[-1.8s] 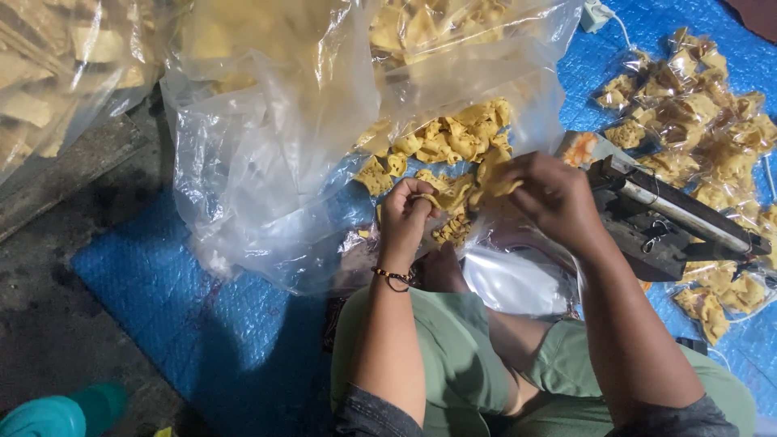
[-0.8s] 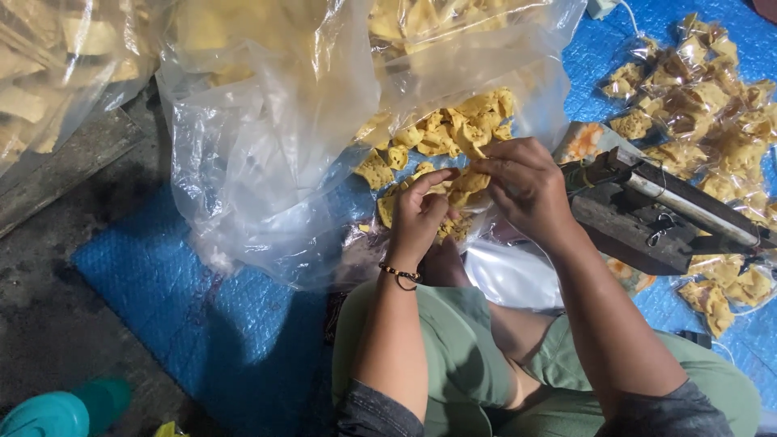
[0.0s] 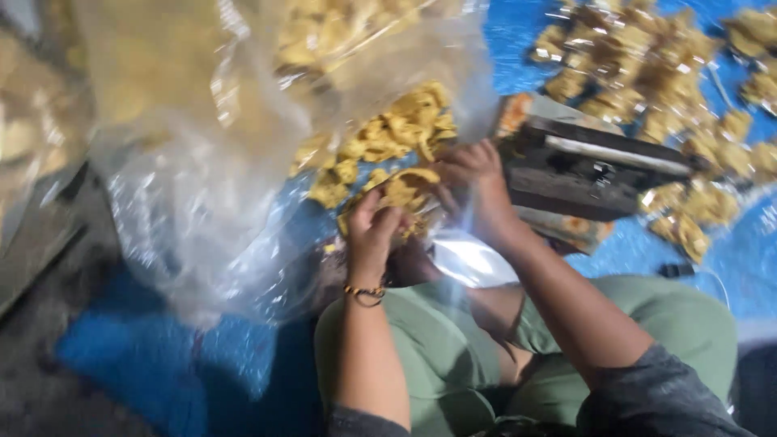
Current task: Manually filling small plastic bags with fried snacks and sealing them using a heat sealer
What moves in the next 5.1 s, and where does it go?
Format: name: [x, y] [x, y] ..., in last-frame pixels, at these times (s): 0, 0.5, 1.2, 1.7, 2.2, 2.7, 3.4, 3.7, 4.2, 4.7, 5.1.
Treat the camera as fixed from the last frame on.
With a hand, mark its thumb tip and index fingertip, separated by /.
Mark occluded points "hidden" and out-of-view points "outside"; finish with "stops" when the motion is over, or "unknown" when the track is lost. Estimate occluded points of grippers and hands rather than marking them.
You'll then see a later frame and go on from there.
small clear plastic snack bag: [398, 212] [492, 245] [511, 326] [570, 358] [618, 419] [559, 383] [539, 334] [502, 327] [344, 246] [349, 242] [358, 227]
yellow fried crackers: [410, 186] [576, 225] [647, 340] [642, 359] [613, 399] [565, 356] hidden hidden hidden hidden hidden
left hand: [398, 212]/[394, 186] [481, 258]/[483, 231] [508, 336]/[508, 300] [529, 356]/[528, 307] [511, 371]/[499, 302] [550, 412]/[537, 356] [565, 388]/[542, 314] [496, 351]/[489, 300] [337, 272]/[330, 254] [351, 259]/[348, 229] [382, 248]/[383, 243]
right hand: [433, 185]/[430, 171] [587, 257]/[578, 249] [661, 368]/[665, 369] [659, 400]/[650, 387] [618, 393]/[613, 376] [606, 335]/[573, 328] [547, 312]/[555, 313] [524, 297]/[517, 299] [412, 151]/[411, 142] [396, 167]/[389, 154] [396, 147]/[391, 126]

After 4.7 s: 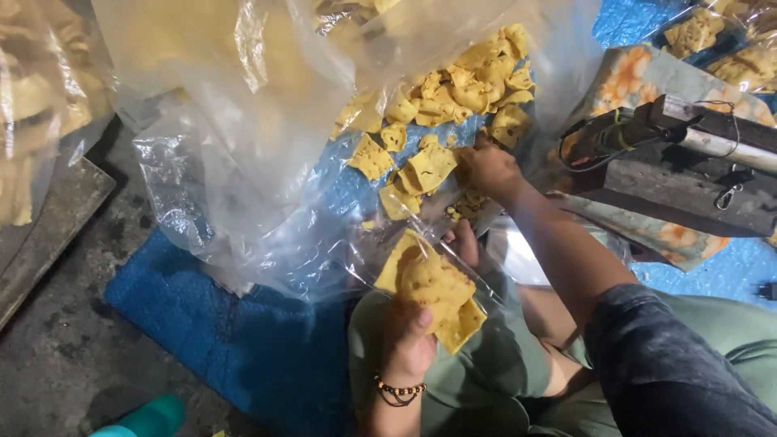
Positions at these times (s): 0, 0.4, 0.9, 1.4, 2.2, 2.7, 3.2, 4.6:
small clear plastic snack bag: [427, 286] [439, 270] [510, 327] [581, 411] outside outside outside outside
small yellow cracker piece: hidden [496, 150] [603, 360] outside outside outside hidden hidden
left hand: [430, 311]/[426, 268] [466, 300]/[467, 292] [514, 341]/[494, 309] [579, 430]/[570, 402] outside/[581, 427] outside outside/[594, 435] outside
right hand: [476, 169]/[469, 154] [491, 169]/[486, 140] [636, 391]/[612, 353] outside outside outside outside [694, 431]/outside

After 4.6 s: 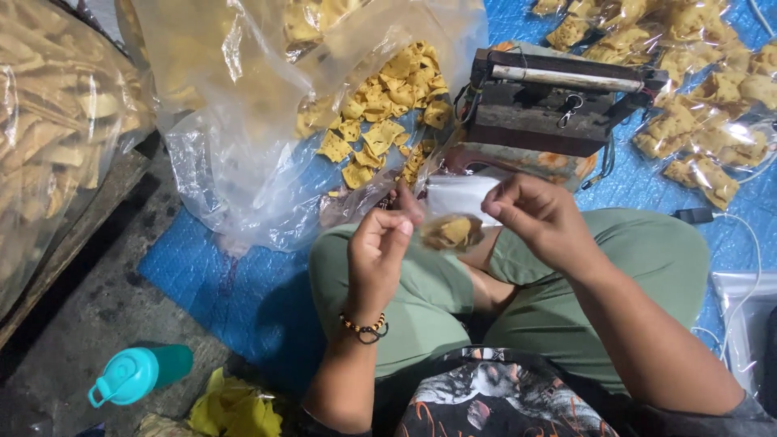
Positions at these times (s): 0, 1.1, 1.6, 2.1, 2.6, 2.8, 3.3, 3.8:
small clear plastic snack bag: [452, 232] [561, 179] [542, 155] [542, 164] [499, 271] [459, 260] [504, 314] [759, 110]
left hand: [409, 226]/[409, 225] [545, 119]/[546, 122] [520, 99]/[517, 102] [524, 108]/[523, 112] [470, 226]/[476, 225] [404, 227]/[412, 225] [492, 310]/[491, 294] [376, 259]/[386, 234]
right hand: [488, 210]/[494, 216] [627, 128]/[621, 132] [595, 105]/[590, 107] [596, 121]/[591, 122] [536, 224]/[537, 231] [562, 227]/[550, 232] [486, 341]/[481, 309] [738, 194]/[733, 210]

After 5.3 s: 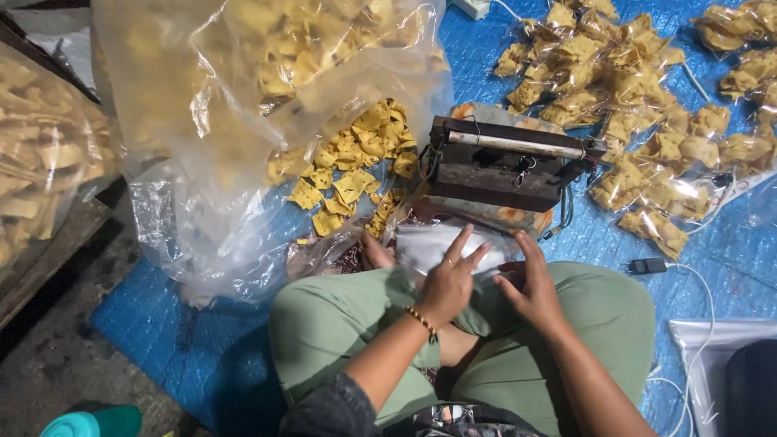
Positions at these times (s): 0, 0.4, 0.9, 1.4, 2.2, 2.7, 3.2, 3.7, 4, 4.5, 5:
small clear plastic snack bag: [488, 260] [470, 288] [460, 305] [324, 235] [341, 260] [359, 272] [401, 290] [436, 313] [447, 326] stops
stack of yellow fried crackers: hidden hidden hidden [331, 171] [326, 143] [325, 182] [428, 263] [519, 327] [529, 349] [517, 367] [504, 329]
left hand: [466, 270]/[489, 242] [441, 304]/[433, 254] [440, 318]/[443, 284] [311, 254]/[303, 235] [328, 276]/[325, 268] [324, 279]/[326, 273] [413, 295]/[418, 293] [447, 328]/[451, 305] [440, 338]/[443, 287] [430, 340]/[434, 300] [435, 333]/[432, 286]
right hand: [497, 276]/[518, 232] [489, 294]/[487, 289] [480, 318]/[474, 312] [433, 243]/[428, 228] [352, 158]/[349, 158] [347, 194]/[350, 191] [421, 292]/[417, 271] [479, 330]/[488, 316] [487, 333]/[481, 312] [480, 348]/[478, 336] [490, 328]/[489, 287]

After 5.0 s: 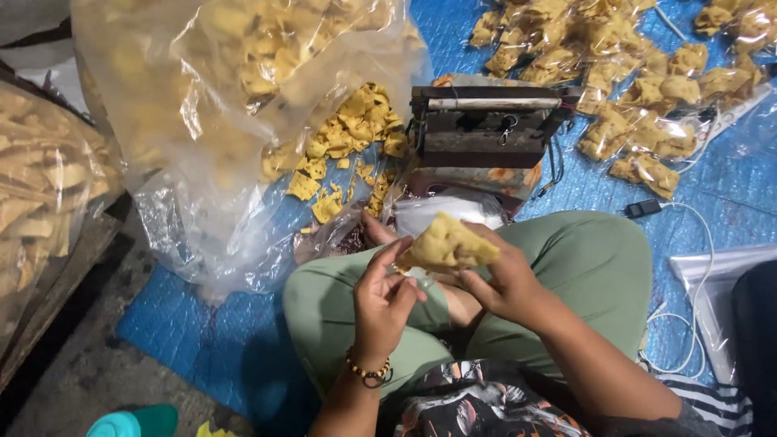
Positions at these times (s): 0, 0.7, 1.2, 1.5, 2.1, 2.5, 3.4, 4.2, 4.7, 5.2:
small clear plastic snack bag: [422, 279] [432, 268] [417, 255] [364, 286] [356, 286] [326, 274] [369, 270] [400, 295] [418, 305] [413, 329]
stack of yellow fried crackers: [448, 246] [440, 241] [403, 239] [329, 282] [307, 267] [253, 240] [325, 267] [379, 308] hidden hidden
square yellow fried cracker: [327, 208] [327, 208] [327, 208] [327, 208] [327, 208] [322, 194] [362, 188] [429, 245] [420, 287] [406, 309]
left hand: [414, 284]/[406, 242] [415, 268]/[417, 225] [406, 268]/[407, 227] [412, 285]/[401, 241] [342, 316]/[350, 280] [314, 299]/[336, 254] [376, 300]/[358, 257] [407, 325]/[385, 270] [423, 333]/[405, 268] [410, 310]/[413, 299]
right hand: [464, 273]/[457, 234] [455, 259]/[466, 249] [438, 281]/[428, 247] [417, 289]/[426, 286] [344, 192]/[338, 188] [327, 204]/[326, 197] [392, 174]/[382, 181] [451, 228]/[447, 244] [438, 261]/[439, 266] [406, 303]/[407, 288]

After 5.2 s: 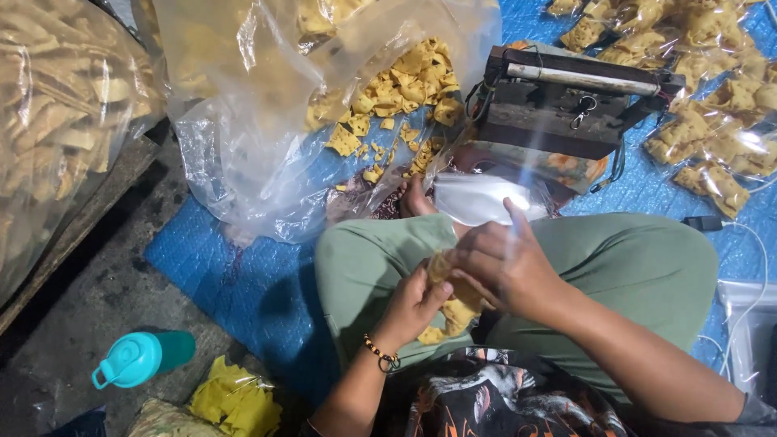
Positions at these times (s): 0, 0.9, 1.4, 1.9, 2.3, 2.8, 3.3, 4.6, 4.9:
small clear plastic snack bag: [452, 303] [418, 242] [423, 227] [407, 213] [422, 228] [434, 239] [414, 231] [454, 319] [460, 310]
small cracker fragments: hidden hidden [373, 153] [367, 156] [365, 157] [369, 157] [374, 119] hidden hidden
left hand: [450, 283]/[451, 273] [409, 264]/[430, 227] [403, 251]/[439, 226] [390, 239]/[423, 211] [394, 257]/[445, 219] [414, 273]/[446, 222] [424, 247]/[417, 203] [438, 281]/[456, 265] [449, 285]/[466, 246]
right hand: [454, 275]/[455, 260] [416, 133]/[408, 119] [389, 89]/[391, 88] [368, 146]/[363, 130] [376, 156]/[371, 152] [362, 181]/[348, 169] [375, 123]/[373, 115] [474, 268]/[466, 259] [519, 236]/[517, 237]

